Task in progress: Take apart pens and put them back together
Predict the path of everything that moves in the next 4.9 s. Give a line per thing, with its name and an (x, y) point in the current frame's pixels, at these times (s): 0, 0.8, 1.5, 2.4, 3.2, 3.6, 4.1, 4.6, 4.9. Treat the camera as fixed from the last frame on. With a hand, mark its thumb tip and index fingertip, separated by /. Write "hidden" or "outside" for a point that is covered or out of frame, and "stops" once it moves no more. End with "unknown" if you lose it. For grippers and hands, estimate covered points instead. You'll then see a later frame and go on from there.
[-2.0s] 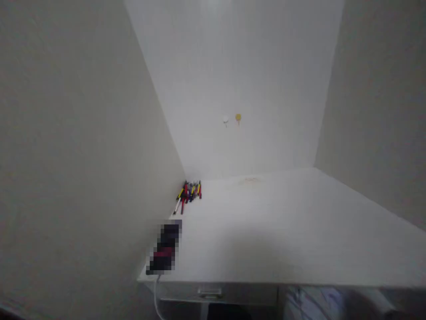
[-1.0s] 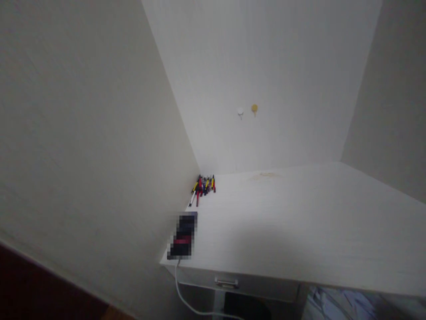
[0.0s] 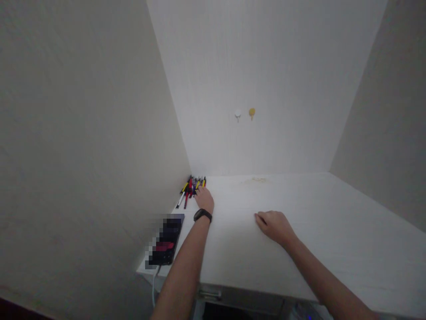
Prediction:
yellow pen barrel: (204, 182) (205, 183) (213, 180) (258, 211) (255, 216) stops
left hand: (205, 192)/(204, 190) (202, 190)/(201, 189) (208, 192)/(208, 189) (242, 194)/(247, 195) (246, 197)/(245, 199) (246, 199)/(246, 201) (246, 198)/(246, 203) (245, 196)/(246, 199) (244, 195)/(246, 199)
right hand: (256, 215)/(262, 223) (261, 218)/(265, 226) (259, 217)/(263, 225) (253, 202)/(251, 209) (254, 211)/(247, 219) (255, 213)/(252, 221) (252, 217)/(257, 217) (253, 210)/(250, 218) (252, 213)/(256, 214)

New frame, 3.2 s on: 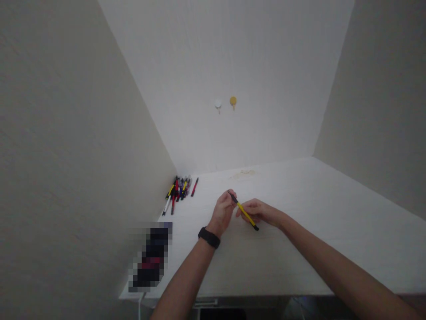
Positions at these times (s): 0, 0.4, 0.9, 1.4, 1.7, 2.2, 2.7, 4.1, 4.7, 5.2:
yellow pen barrel: (246, 214) (248, 217) (249, 215) (249, 216) (249, 213) (247, 210) (246, 210) (246, 202) (249, 202) (255, 197)
black pen grip tip: hidden hidden hidden hidden hidden hidden hidden (232, 193) (229, 193) (224, 198)
thin ink refill: hidden hidden hidden hidden hidden hidden hidden hidden (238, 196) (242, 187)
left hand: (234, 195)/(234, 197) (234, 197)/(235, 199) (234, 196)/(236, 200) (233, 194)/(235, 197) (232, 193)/(235, 197) (232, 192)/(233, 193) (232, 192)/(234, 192) (234, 193)/(234, 191) (227, 190)/(224, 193) (227, 194)/(226, 194)
right hand: (244, 209)/(238, 218) (245, 211)/(243, 220) (243, 216)/(248, 214) (243, 209)/(242, 216) (242, 212)/(247, 211) (241, 210)/(245, 212) (242, 207)/(242, 213) (243, 203)/(242, 205) (242, 200)/(244, 202) (248, 194)/(249, 198)

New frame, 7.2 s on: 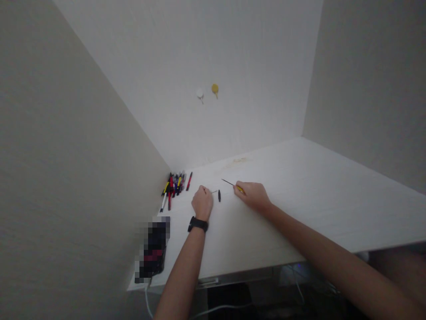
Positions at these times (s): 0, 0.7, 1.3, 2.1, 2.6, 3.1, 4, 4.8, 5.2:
yellow pen barrel: (240, 189) (245, 183) (237, 191) (247, 172) (248, 172) (239, 180) (228, 183) (220, 180) (220, 180)
thin ink refill: (228, 182) (234, 173) (223, 186) hidden hidden hidden (229, 192) stops
left hand: (205, 189)/(208, 192) (212, 191)/(211, 194) (215, 181)/(217, 185) (229, 184)/(225, 186) (228, 187)/(226, 190) (233, 180)/(231, 175) (224, 176)/(226, 181) (215, 175)/(217, 179) (216, 175)/(218, 179)
right hand: (235, 187)/(239, 191) (239, 180)/(241, 186) (231, 191)/(234, 193) (245, 175)/(242, 174) (246, 174)/(243, 174) (238, 182)/(240, 179) (237, 189)/(233, 188) (237, 190)/(237, 190) (240, 183)/(236, 183)

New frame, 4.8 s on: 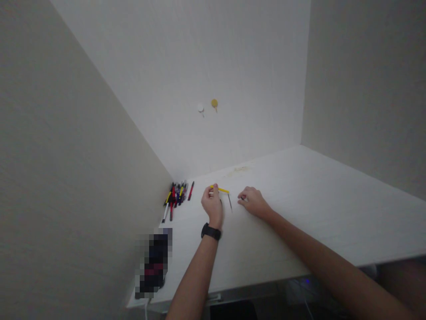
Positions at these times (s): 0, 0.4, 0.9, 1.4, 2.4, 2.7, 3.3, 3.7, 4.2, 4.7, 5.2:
yellow pen barrel: (220, 190) (220, 190) (236, 187) (242, 187) (248, 189) (250, 189) (250, 184) (250, 187) (251, 186) (252, 190) (252, 191)
left hand: (215, 185)/(218, 189) (216, 185)/(219, 189) (232, 188)/(232, 188) (239, 195)/(242, 194) (231, 192)/(234, 194) (233, 195)/(235, 196) (237, 196)/(237, 194) (237, 195)/(238, 195) (236, 194)/(237, 195) (244, 202)/(246, 197) (241, 202)/(243, 200)
right hand: (239, 200)/(239, 199) (240, 192)/(237, 193) (241, 187)/(238, 187) (244, 181)/(247, 186) (248, 183)/(252, 187) (248, 185)/(252, 188) (248, 184)/(250, 185) (249, 183)/(251, 185) (252, 181)/(252, 183) (253, 189)/(253, 190) (246, 194)/(247, 192)

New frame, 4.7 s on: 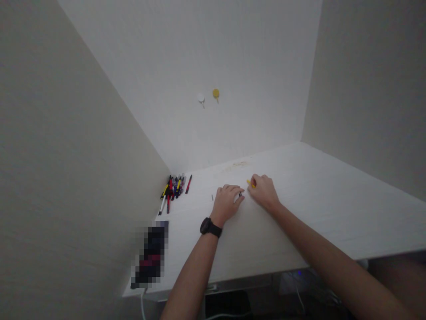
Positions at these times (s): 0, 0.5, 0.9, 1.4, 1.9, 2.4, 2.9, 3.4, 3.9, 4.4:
left hand: (243, 197)/(245, 192) (240, 197)/(241, 195) (240, 198)/(241, 195) (240, 197)/(241, 196) (240, 197)/(239, 196) (204, 181)/(205, 183) (201, 196)/(198, 200) (201, 197)/(199, 202) (224, 193)/(223, 193) (245, 190)/(239, 188)
right hand: (252, 184)/(252, 185) (245, 189)/(246, 187) (241, 188)/(244, 190) (262, 184)/(261, 184) (257, 189)/(256, 191) (269, 174)/(267, 178) (269, 177)/(269, 184) (268, 179)/(268, 185) (261, 186)/(258, 188) (258, 187)/(257, 188)

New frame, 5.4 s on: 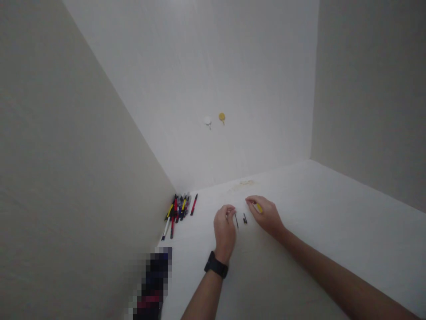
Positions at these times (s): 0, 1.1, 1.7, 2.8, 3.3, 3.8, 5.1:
yellow pen barrel: (258, 207) (255, 205) hidden (244, 206) (239, 212) (240, 212) (250, 200)
left hand: (232, 211)/(235, 211) (231, 211)/(233, 211) (237, 213)/(238, 214) (228, 208)/(225, 202) (228, 208)/(226, 205) (230, 209)/(234, 205) (233, 219)/(229, 219)
right hand: (249, 203)/(245, 201) (240, 211)/(238, 211) (243, 209)/(240, 212) (248, 208)/(247, 210) (243, 213)/(243, 215) (243, 212)/(243, 215) (249, 199)/(250, 200)

